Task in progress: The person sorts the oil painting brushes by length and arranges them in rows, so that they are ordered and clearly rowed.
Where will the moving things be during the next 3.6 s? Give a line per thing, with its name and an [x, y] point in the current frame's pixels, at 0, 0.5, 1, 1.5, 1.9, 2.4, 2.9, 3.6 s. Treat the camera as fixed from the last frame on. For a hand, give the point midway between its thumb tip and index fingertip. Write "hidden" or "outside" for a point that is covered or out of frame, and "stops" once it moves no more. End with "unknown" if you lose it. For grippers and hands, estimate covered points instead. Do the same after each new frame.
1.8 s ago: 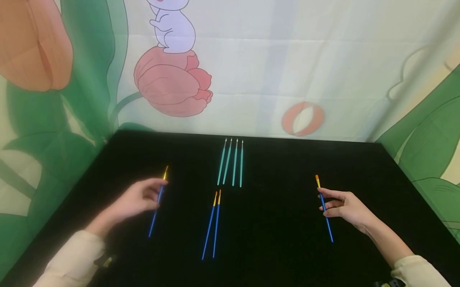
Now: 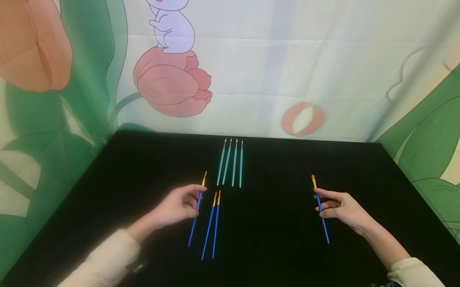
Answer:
thin-tipped blue paintbrush: [198, 208] [210, 213] [218, 217] [223, 219] [228, 221] [227, 225] stops
flat-tipped blue paintbrush: [321, 209] [318, 208] [316, 208] [314, 209] [308, 209] [295, 209] [279, 215] [259, 221]
left hand: [205, 195] [217, 199] [224, 204] [228, 206] [229, 208] stops
right hand: [311, 196] [308, 195] [307, 195] [304, 196] [298, 195] [286, 197] [270, 204] [253, 208]

